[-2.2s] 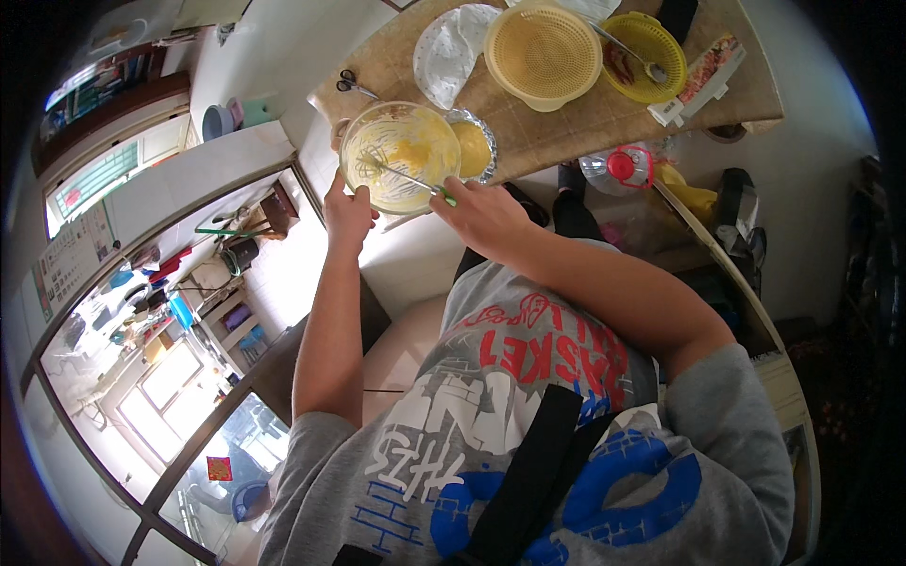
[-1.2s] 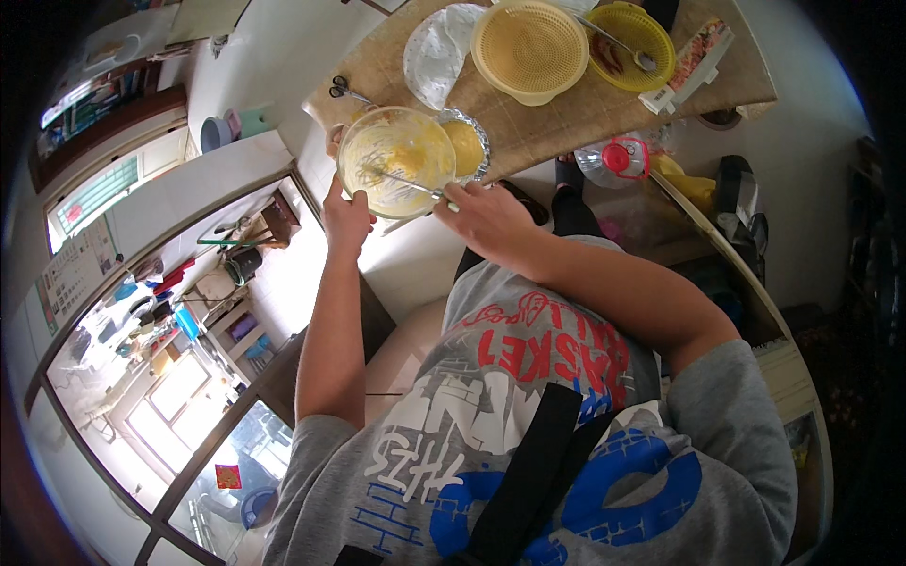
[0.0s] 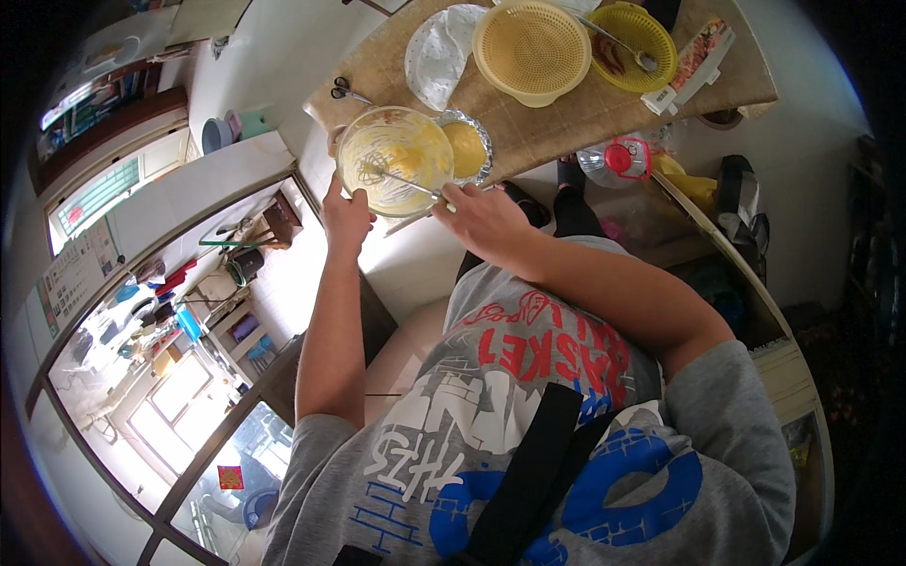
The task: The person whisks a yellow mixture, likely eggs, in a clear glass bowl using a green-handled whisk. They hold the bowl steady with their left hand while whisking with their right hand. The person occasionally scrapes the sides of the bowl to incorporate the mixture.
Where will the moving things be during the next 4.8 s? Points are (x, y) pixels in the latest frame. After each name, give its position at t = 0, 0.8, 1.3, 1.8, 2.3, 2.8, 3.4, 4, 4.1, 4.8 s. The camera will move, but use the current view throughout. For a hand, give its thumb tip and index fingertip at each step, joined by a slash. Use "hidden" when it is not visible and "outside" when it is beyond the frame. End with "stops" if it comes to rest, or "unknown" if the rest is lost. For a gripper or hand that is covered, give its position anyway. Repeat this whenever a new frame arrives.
green-handled whisk: (408, 183) (424, 159) (413, 174) (426, 172) (430, 164) (412, 171) (413, 160) (413, 144) (414, 139) (424, 137)
right hand: (456, 220)/(449, 208) (461, 197)/(454, 184) (459, 209)/(455, 197) (466, 207)/(461, 197) (466, 200)/(462, 189) (457, 204)/(452, 193) (451, 194)/(448, 186) (463, 143)/(446, 139) (464, 134)/(447, 131) (469, 121)/(464, 120)

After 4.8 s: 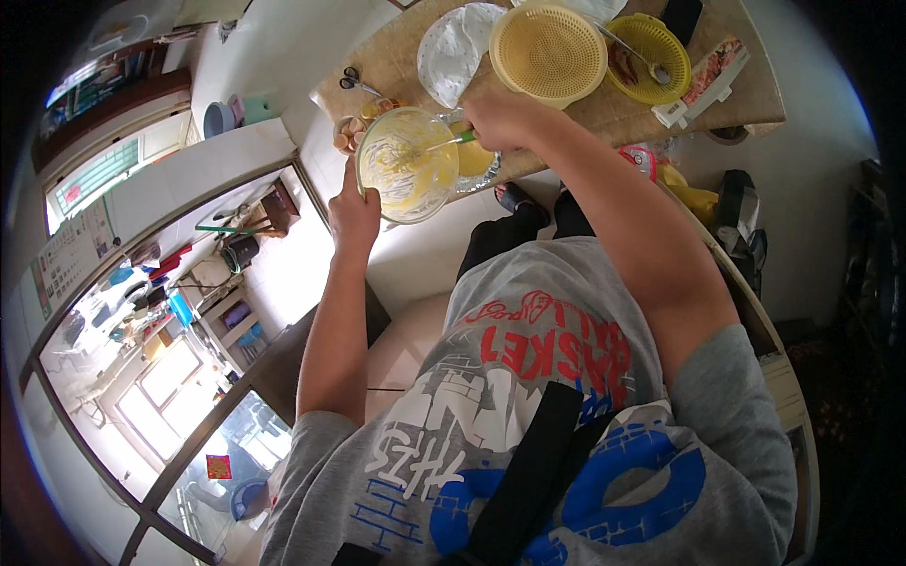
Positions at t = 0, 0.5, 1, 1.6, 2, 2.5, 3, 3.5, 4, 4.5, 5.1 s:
clear glass mixing bowl: (406, 166) (400, 166) (398, 164) (398, 162) (399, 164) (398, 161) (389, 174) (391, 175) (382, 162) (393, 164) (402, 155)
green-handled whisk: (437, 146) (435, 172) (414, 184) (428, 190) (431, 191) (424, 197) (412, 208) (405, 207) (413, 200) (432, 197) (428, 189)
left hand: (369, 189)/(352, 156) (361, 193)/(353, 163) (359, 190)/(351, 168) (358, 189)/(350, 168) (359, 190)/(352, 168) (357, 196)/(345, 167) (347, 214)/(336, 187) (350, 194)/(345, 177) (344, 167)/(334, 160) (351, 155)/(345, 150) (364, 144)/(358, 141)
right hand: (487, 132)/(481, 130) (477, 194)/(473, 182) (464, 218)/(453, 195) (476, 220)/(465, 199) (481, 219)/(468, 199) (474, 224)/(471, 207) (449, 237)/(457, 229) (447, 236)/(452, 230) (456, 226)/(452, 210) (466, 233)/(465, 218) (460, 230)/(458, 217)

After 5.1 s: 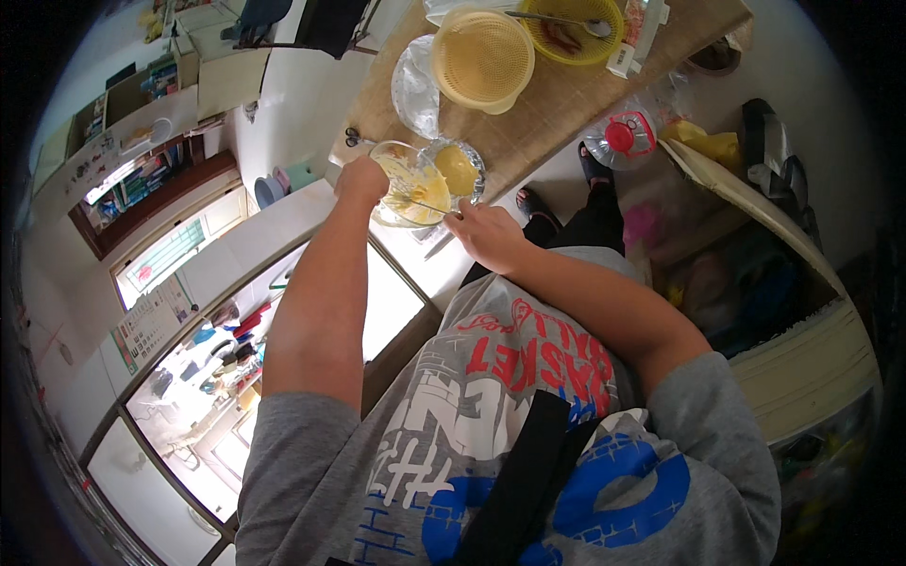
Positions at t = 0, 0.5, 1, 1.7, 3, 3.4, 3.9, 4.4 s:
green-handled whisk: (425, 205) (438, 195) (436, 193) (422, 174) (414, 205) (430, 191) (432, 199) (439, 193)
right hand: (462, 232)/(458, 222) (467, 228)/(464, 216) (469, 226)/(467, 215) (452, 185)/(453, 185) (454, 229)/(450, 218) (461, 222)/(457, 210) (464, 227)/(460, 217) (471, 223)/(466, 211)

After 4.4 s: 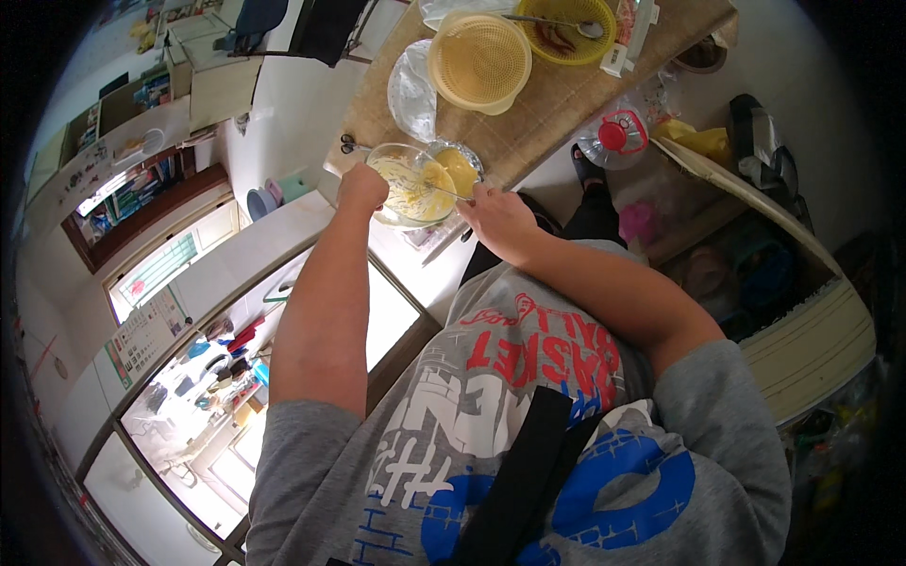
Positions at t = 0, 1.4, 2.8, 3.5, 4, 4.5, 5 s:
green-handled whisk: (440, 191) (437, 175) (444, 174) (439, 173) (442, 180) (434, 162) (436, 170)
left hand: (374, 192)/(369, 187) (377, 183)/(374, 179) (389, 201)/(378, 168) (389, 195)/(383, 158) (386, 196)/(380, 161) (383, 198)/(378, 162) (378, 195)/(373, 162)
right hand: (473, 221)/(467, 209) (473, 195)/(472, 184) (480, 165)/(483, 158) (473, 162)/(483, 157) (470, 168)/(482, 158) (468, 163)/(470, 150) (469, 154)/(464, 143)

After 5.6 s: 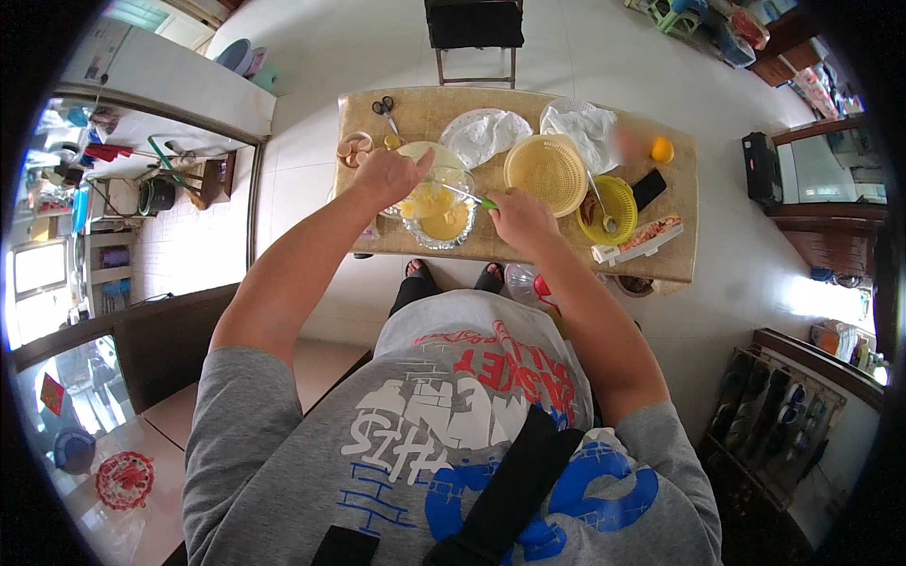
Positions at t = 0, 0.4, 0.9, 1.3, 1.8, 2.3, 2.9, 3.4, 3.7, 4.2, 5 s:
green-handled whisk: (462, 192) (463, 193) (444, 206) (436, 219) (457, 230) (450, 238) (454, 222) (438, 232) (450, 229) (442, 234) (447, 228)
left hand: (402, 173)/(428, 149) (399, 170)/(428, 146) (400, 170)/(430, 148) (401, 162)/(422, 139) (395, 154)/(398, 141) (402, 151)/(401, 144) (399, 155)/(396, 147) (400, 155)/(397, 148) (400, 157)/(397, 150) (393, 161)/(390, 154) (389, 169)/(386, 161)
right hand: (494, 212)/(498, 207) (494, 212)/(501, 213) (478, 225)/(483, 225) (463, 248)/(466, 237) (488, 274)/(484, 257) (483, 273)/(478, 256) (478, 264)/(477, 250) (467, 271)/(467, 253) (468, 268)/(472, 252) (466, 269)/(472, 256) (475, 263)/(477, 251)

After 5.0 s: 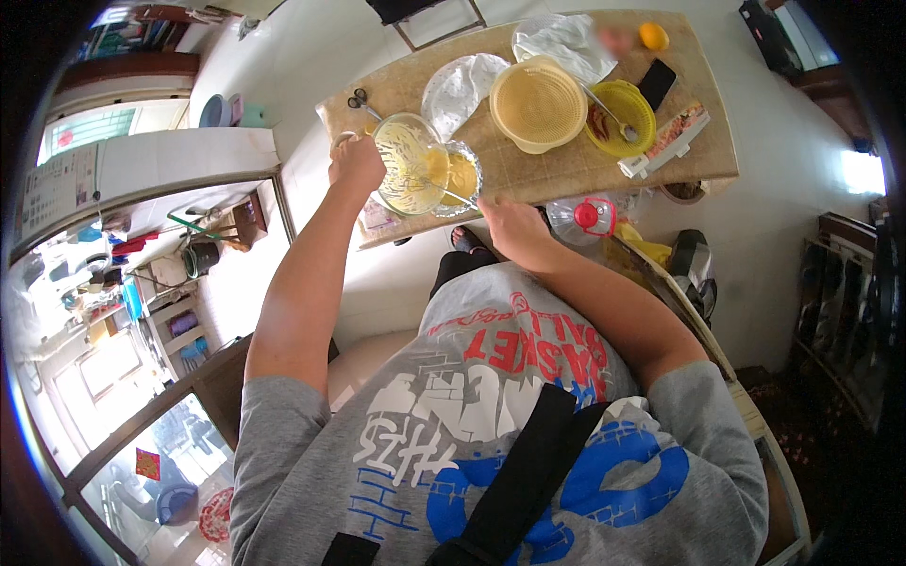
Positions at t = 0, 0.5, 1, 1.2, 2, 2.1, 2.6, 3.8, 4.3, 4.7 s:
green-handled whisk: (449, 194) (450, 185) (442, 183) (445, 190) (436, 185) (442, 181) (459, 195) (463, 199) (460, 175) (447, 179)
right hand: (489, 219)/(488, 206) (490, 215)/(487, 200) (482, 217)/(482, 199) (483, 220)/(480, 200) (474, 208)/(473, 196) (477, 205)/(478, 195) (504, 214)/(499, 201) (509, 220)/(499, 208) (497, 193)/(496, 184) (488, 194)/(489, 188)

